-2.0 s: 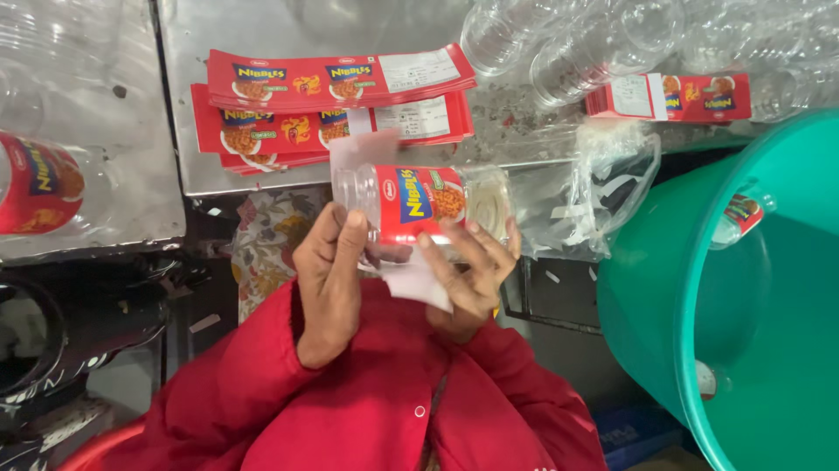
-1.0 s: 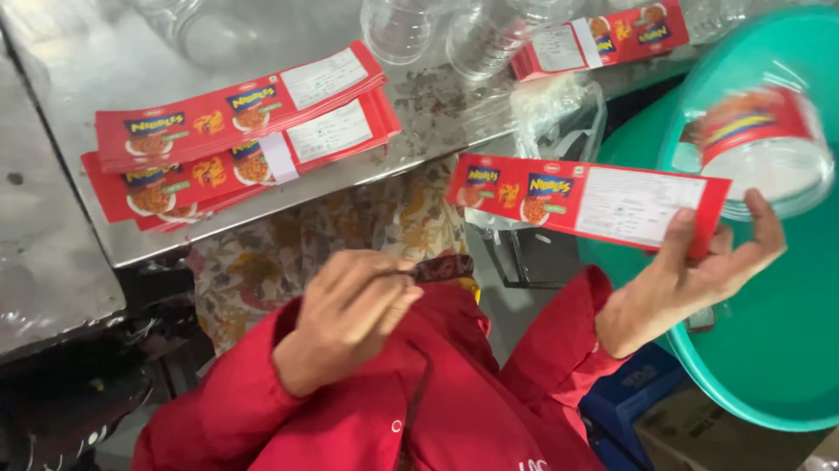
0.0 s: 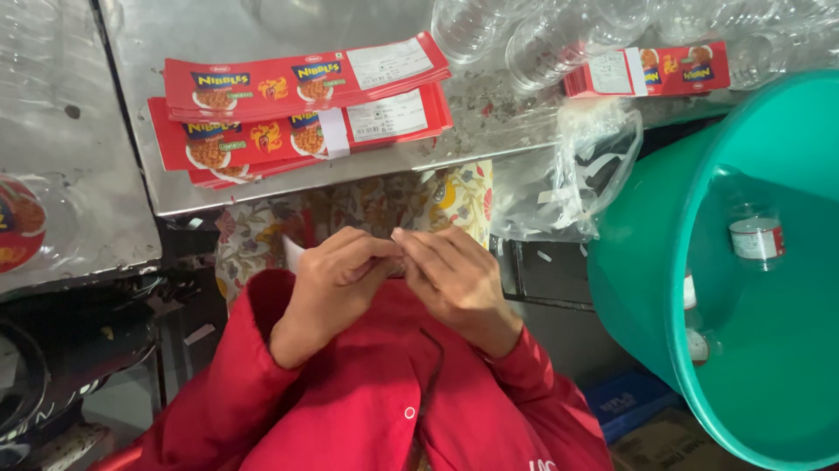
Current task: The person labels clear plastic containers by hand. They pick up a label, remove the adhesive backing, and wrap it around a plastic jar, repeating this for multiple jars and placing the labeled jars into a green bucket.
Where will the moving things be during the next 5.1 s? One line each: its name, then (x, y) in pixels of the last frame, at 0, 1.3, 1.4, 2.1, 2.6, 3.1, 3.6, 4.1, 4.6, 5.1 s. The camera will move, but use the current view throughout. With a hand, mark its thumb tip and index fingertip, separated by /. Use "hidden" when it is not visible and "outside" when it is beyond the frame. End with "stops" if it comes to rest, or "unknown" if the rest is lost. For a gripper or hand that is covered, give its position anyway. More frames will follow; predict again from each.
clear plastic jar: hidden hidden hidden hidden hidden hidden hidden hidden (34, 113) (414, 269)
red Nibbles label: (387, 262) (389, 286) (430, 252) (365, 249) (365, 255) (416, 247) (376, 256) (451, 263) (488, 234) (439, 264)
left hand: (398, 264)/(394, 253) (449, 301)/(453, 289) (436, 285)/(434, 270) (377, 256)/(385, 246) (397, 259)/(395, 249) (404, 262)/(400, 253) (401, 243)/(402, 236) (182, 123)/(177, 84) (133, 130)/(84, 120) (374, 242)/(376, 204)
right hand: (411, 257)/(400, 232) (563, 189)/(566, 178) (531, 211)/(503, 206) (412, 268)/(414, 253) (406, 255)/(400, 237) (481, 218)/(471, 222) (548, 198)/(521, 203) (448, 272)/(427, 261) (476, 239)/(485, 188) (435, 268)/(445, 224)

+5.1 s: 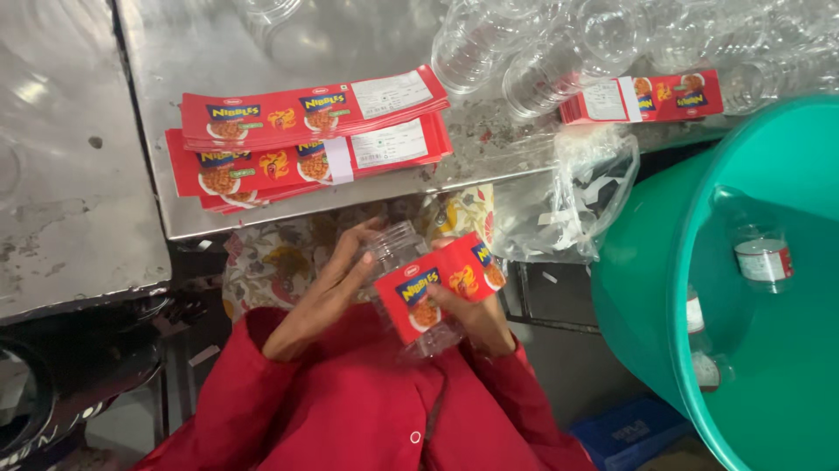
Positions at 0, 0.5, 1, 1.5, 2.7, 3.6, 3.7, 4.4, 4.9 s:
clear plastic jar: (414, 288) (418, 292) (440, 260) (405, 236) (720, 287) stops
red Nibbles label: (439, 284) (437, 278) (467, 259) (409, 234) hidden hidden hidden hidden hidden
red Nibbles label: hidden hidden hidden (422, 291) (413, 343) (374, 266) (374, 266) (385, 238) (333, 301)
left hand: (377, 262)/(379, 226) (393, 307)/(382, 232) (424, 322)/(412, 309) (359, 256)/(364, 273) (444, 259)/(456, 251) (392, 269)/(391, 257) (388, 262)/(387, 253) (357, 262)/(344, 260) (364, 293)/(360, 278)
right hand: (435, 288)/(445, 245) (428, 284)/(436, 242) (442, 221)/(455, 183) (400, 279)/(412, 256) (436, 311)/(436, 283) (401, 268)/(391, 239) (396, 264)/(388, 234) (443, 256)/(431, 251) (385, 301)/(395, 293)

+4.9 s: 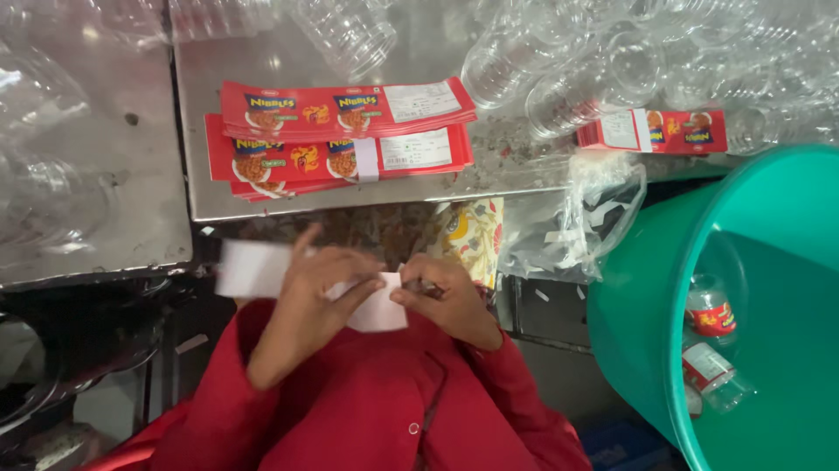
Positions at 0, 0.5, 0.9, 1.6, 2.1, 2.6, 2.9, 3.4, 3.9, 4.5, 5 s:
clear plastic jar: hidden hidden hidden hidden outside (275, 103) (412, 285) (400, 282) (409, 290) (393, 228) (405, 224)
red Nibbles label: (347, 290) (332, 267) (367, 275) (425, 279) (477, 270) (513, 246) (458, 265) (421, 275) (422, 284) (397, 226) (406, 228)
left hand: (379, 284)/(378, 269) (392, 265)/(393, 256) (409, 270)/(407, 261) (461, 308)/(471, 297) (275, 56)/outside (320, 174)/(215, 76) (388, 275)/(377, 231) (395, 299)/(376, 222) (374, 327)/(348, 304) (350, 250)/(346, 260) (376, 257)/(341, 218)
right hand: (397, 295)/(407, 288) (400, 264)/(399, 244) (450, 244)/(444, 240) (473, 264)/(451, 262) (478, 284)/(455, 246) (504, 256)/(509, 209) (451, 272)/(455, 234) (406, 285)/(421, 240) (430, 230)/(425, 229) (417, 278)/(418, 271) (464, 256)/(488, 186)

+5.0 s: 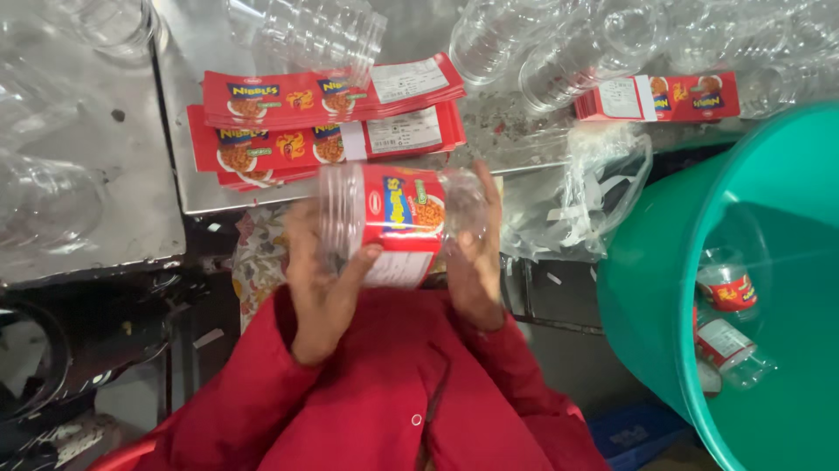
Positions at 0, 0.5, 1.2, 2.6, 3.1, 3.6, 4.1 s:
clear plastic jar: (400, 212) (825, 243) (730, 346) stops
red Nibbles label: (397, 268) (413, 279) (408, 279) (379, 249) (353, 254) (358, 248) (377, 260)
left hand: (371, 247)/(334, 207) (407, 251)/(426, 255) (410, 273)/(407, 262) (356, 259)/(340, 226) (403, 280)/(398, 269) (393, 271)/(399, 263) (415, 279)/(415, 265)
right hand: (461, 242)/(487, 170) (646, 228)/(698, 212) (427, 256)/(418, 233) (418, 264)/(425, 255) (410, 273)/(400, 249) (405, 261)/(402, 250) (635, 189)/(622, 200)

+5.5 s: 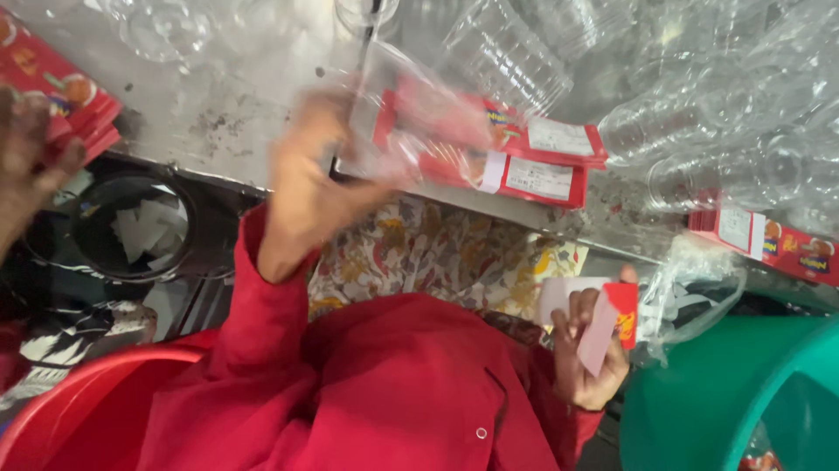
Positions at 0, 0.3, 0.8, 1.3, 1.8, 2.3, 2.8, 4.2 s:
clear plastic jar: (413, 120) (492, 311) (499, 320) (526, 356) (534, 267) (531, 242) (515, 202) (524, 255)
red Nibbles label: (596, 318) (544, 310) (511, 316) (525, 356) (535, 265) (532, 244) (500, 205) (520, 251)
left hand: (391, 180)/(343, 166) (483, 282)/(482, 233) (475, 335)/(486, 262) (468, 363)/(457, 331) (483, 252)/(480, 277) (462, 241)/(457, 271) (444, 224)/(444, 237) (486, 261)/(486, 266)
right hand: (604, 334)/(615, 274) (524, 324)/(541, 294) (496, 321)/(525, 282) (544, 281)/(552, 258) (524, 294)/(534, 282) (589, 324)/(659, 308) (491, 306)/(487, 287) (528, 289)/(531, 289)

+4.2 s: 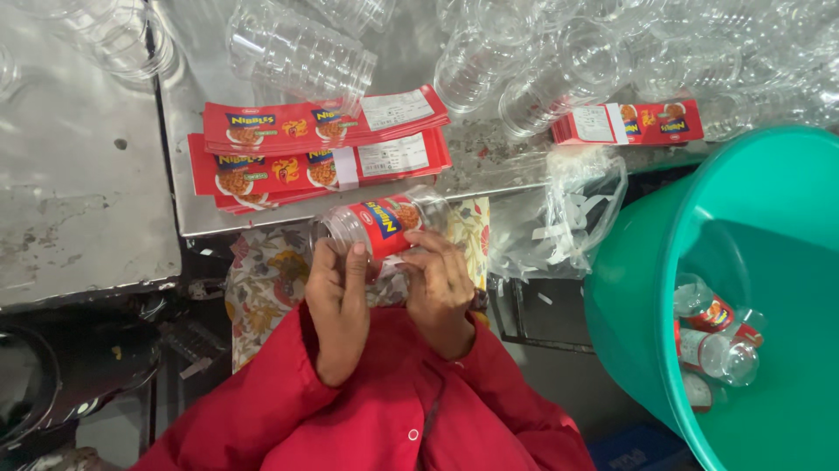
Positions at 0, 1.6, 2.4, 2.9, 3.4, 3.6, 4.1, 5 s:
clear plastic jar: (380, 229) outside stops
loose stack of red labels: (325, 122) (326, 116) (332, 163) (333, 160) (307, 144) (310, 140) (306, 145) (305, 148)
banded bundle of red labels: (320, 167) (326, 165) (336, 186) (335, 185) (306, 163) (313, 160) (305, 164) (303, 166)
left hand: (357, 249)/(361, 253) (266, 158)/(266, 126) (271, 223)/(281, 168) (287, 212)/(278, 139) (264, 182)/(266, 107) (325, 168)/(316, 121) (424, 185)/(418, 158) (496, 394)/(545, 373)
right hand: (412, 255)/(411, 254) (689, 222)/(723, 197) (450, 178)/(445, 133) (405, 197)/(386, 121) (378, 187)/(366, 106) (385, 191)/(388, 112) (519, 342)/(521, 344) (460, 311)/(459, 312)

